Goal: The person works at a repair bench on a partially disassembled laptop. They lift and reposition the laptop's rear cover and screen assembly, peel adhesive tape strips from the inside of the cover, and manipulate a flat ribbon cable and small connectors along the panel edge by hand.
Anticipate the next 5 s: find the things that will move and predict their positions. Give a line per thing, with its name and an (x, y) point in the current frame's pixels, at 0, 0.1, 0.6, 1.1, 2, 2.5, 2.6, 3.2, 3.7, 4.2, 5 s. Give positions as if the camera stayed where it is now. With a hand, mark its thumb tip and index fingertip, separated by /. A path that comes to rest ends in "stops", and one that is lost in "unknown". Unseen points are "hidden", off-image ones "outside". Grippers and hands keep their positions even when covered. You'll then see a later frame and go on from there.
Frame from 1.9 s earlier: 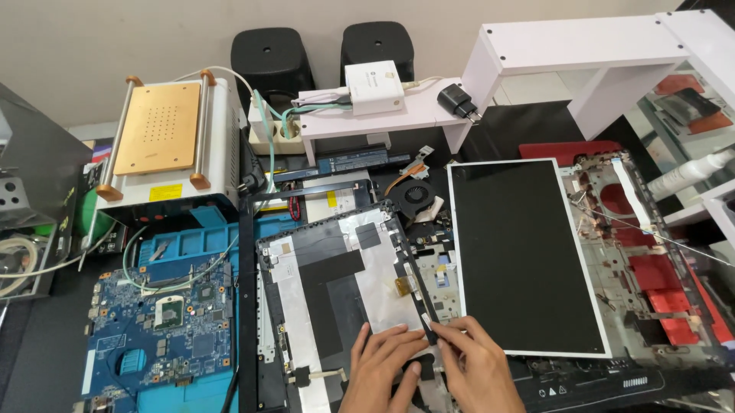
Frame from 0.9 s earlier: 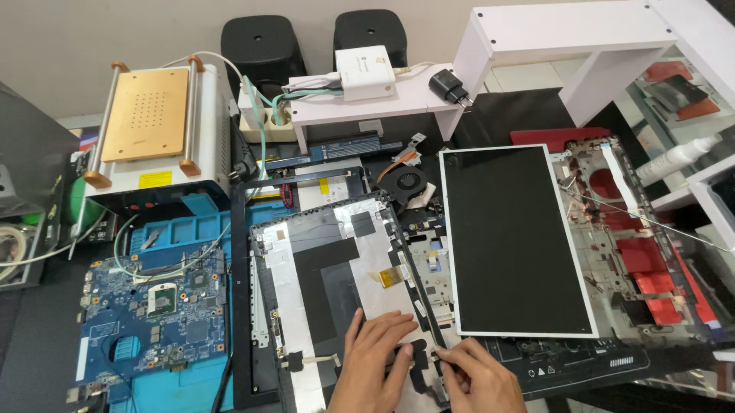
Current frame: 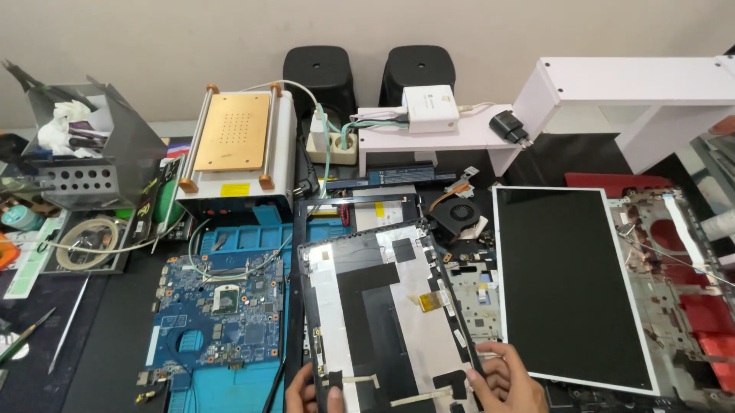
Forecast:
black laptop screen back cover with foil lining: (387, 329) (385, 327) (375, 298) (378, 299) (376, 300) (379, 303) (379, 299) stops
left hand: (334, 385)/(305, 370) (333, 382)/(302, 361) (315, 348)/(300, 319) (316, 346)/(300, 320) (320, 343)/(304, 316) (321, 344)/(305, 318) (321, 345)/(305, 317) (323, 344)/(304, 318) (398, 381)/(387, 342) outside outside/(463, 407)
right hand: (472, 371)/(481, 354) (470, 368)/(480, 343) (452, 351)/(462, 321) (458, 355)/(462, 320) (461, 368)/(460, 318) (467, 386)/(461, 319) (468, 386)/(461, 319) (466, 385)/(459, 312) (466, 387)/(458, 307) (465, 387)/(459, 312) (469, 399)/(460, 341)

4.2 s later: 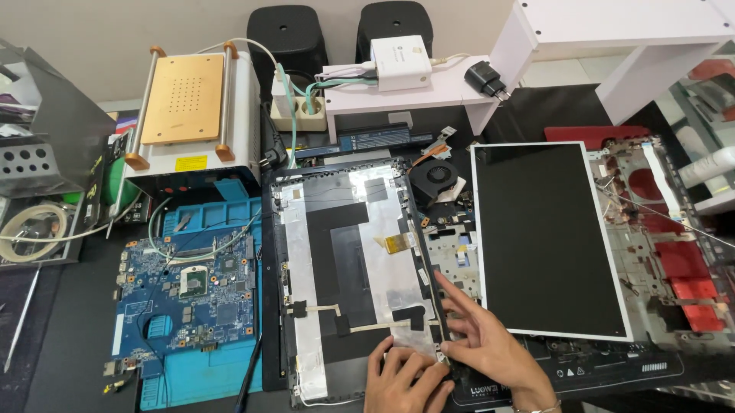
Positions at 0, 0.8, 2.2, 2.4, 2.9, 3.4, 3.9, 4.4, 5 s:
left hand: (448, 386)/(444, 374) (438, 377)/(443, 367) (433, 376)/(439, 365) (431, 376)/(439, 365) (430, 376)/(440, 366) (433, 376)/(442, 364) (431, 380)/(438, 371) (424, 381)/(436, 366) (424, 379)/(437, 365)
right hand: (443, 348)/(435, 274) (448, 360)/(439, 303) (443, 347)/(434, 313) (441, 344)/(429, 317) (441, 346)/(432, 314) (446, 355)/(435, 309) stops

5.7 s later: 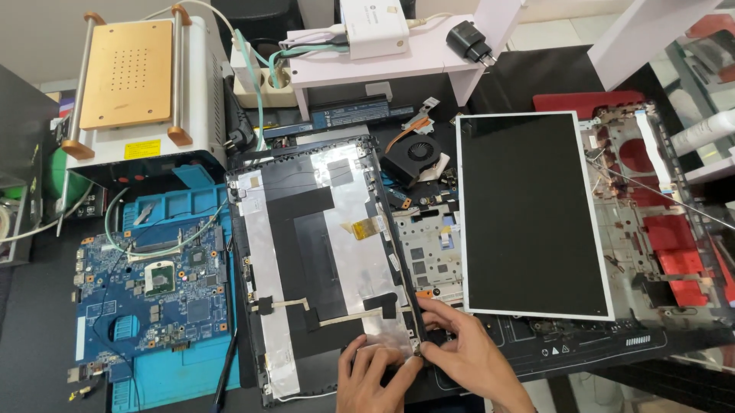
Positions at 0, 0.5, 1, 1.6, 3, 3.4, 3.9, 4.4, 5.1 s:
left hand: (403, 377)/(417, 361) (407, 373)/(417, 362) (407, 364)/(409, 350) (418, 372)/(415, 355) (410, 379)/(412, 364) (410, 376)/(415, 363) stops
right hand: (425, 347)/(414, 297) (422, 344)/(413, 290) (421, 349)/(409, 271) (423, 347)/(410, 270) (420, 341)/(409, 272) (420, 340)/(410, 271) (415, 344)/(408, 270) (415, 334)/(407, 277) (414, 317)/(410, 296)

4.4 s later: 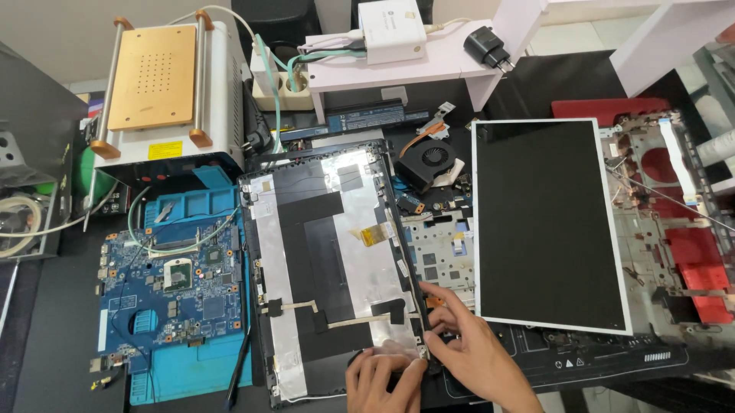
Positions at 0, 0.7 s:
right hand: (425, 338)/(418, 281) (424, 321)/(421, 299)

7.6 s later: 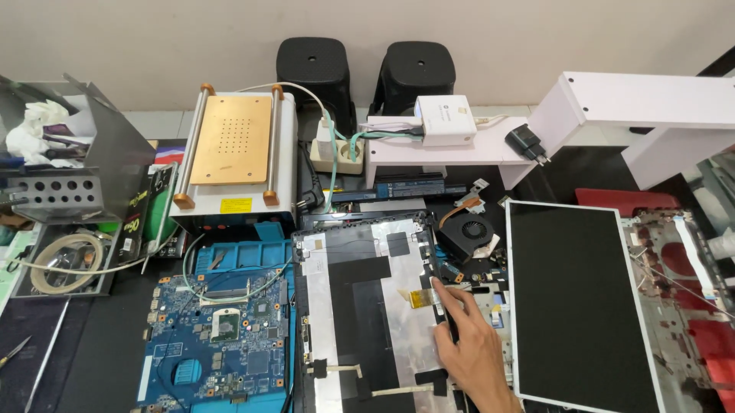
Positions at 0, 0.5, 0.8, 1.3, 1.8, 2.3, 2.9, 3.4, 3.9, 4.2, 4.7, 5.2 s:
right hand: (442, 324)/(434, 277) (447, 325)/(436, 279) (447, 328)/(436, 282) (452, 331)/(446, 289) (452, 329)/(453, 293) (451, 324)/(453, 313) (455, 315)/(451, 306) (448, 317)/(449, 302) (446, 320)/(450, 303) (457, 316)/(451, 299) (466, 356)/(462, 324) (466, 384)/(462, 359)

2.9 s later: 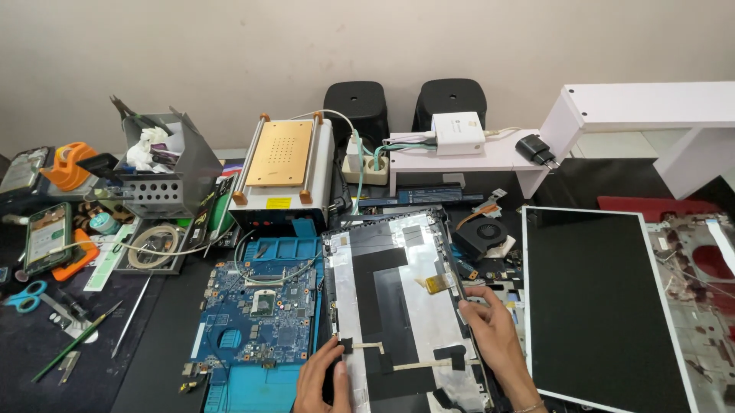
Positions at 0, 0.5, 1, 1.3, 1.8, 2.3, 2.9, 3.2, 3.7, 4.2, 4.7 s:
right hand: (462, 302)/(460, 296) (456, 304)/(459, 293) (453, 307)/(460, 294) (464, 304)/(461, 291) (470, 337)/(469, 310) (470, 364)/(469, 344) (493, 412)/(485, 399) outside/(491, 410) (513, 411)/(503, 395) outside/(514, 401) outside/(505, 407)

